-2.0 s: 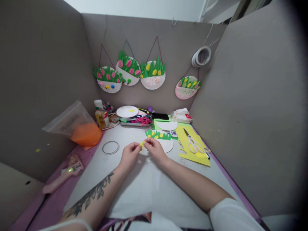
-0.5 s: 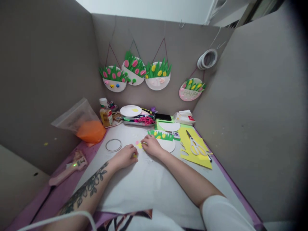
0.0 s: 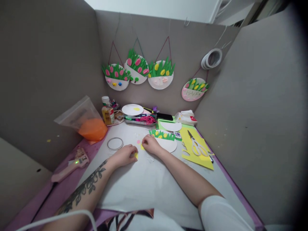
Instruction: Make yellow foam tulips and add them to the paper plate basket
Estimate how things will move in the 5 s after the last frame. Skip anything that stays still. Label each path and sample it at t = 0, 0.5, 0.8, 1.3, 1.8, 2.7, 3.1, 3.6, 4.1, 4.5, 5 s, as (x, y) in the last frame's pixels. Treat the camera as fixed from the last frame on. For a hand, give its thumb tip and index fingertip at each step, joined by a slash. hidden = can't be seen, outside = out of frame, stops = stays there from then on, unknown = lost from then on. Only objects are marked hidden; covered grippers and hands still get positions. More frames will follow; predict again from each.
small yellow foam tulip piece: hidden hidden (146, 144) (141, 146) (139, 145) (138, 145) (137, 141) (137, 142) (138, 143) stops
left hand: (136, 159)/(138, 153) (133, 159)/(135, 153) (134, 149)/(134, 149) (135, 146)/(135, 148) (137, 145)/(137, 149) (135, 144)/(134, 146) (133, 142)/(133, 144) (135, 143)/(135, 145) (138, 147)/(139, 143) (138, 146)/(139, 145) (138, 146)/(138, 147)
right hand: (144, 144)/(143, 144) (148, 145)/(146, 144) (149, 143)/(147, 145) (147, 144)/(146, 146) (141, 146)/(139, 145) (144, 143)/(142, 142) (139, 147)/(136, 140) (139, 145)/(137, 139) (140, 146)/(137, 141) (140, 145)/(137, 144) (140, 146)/(138, 147)

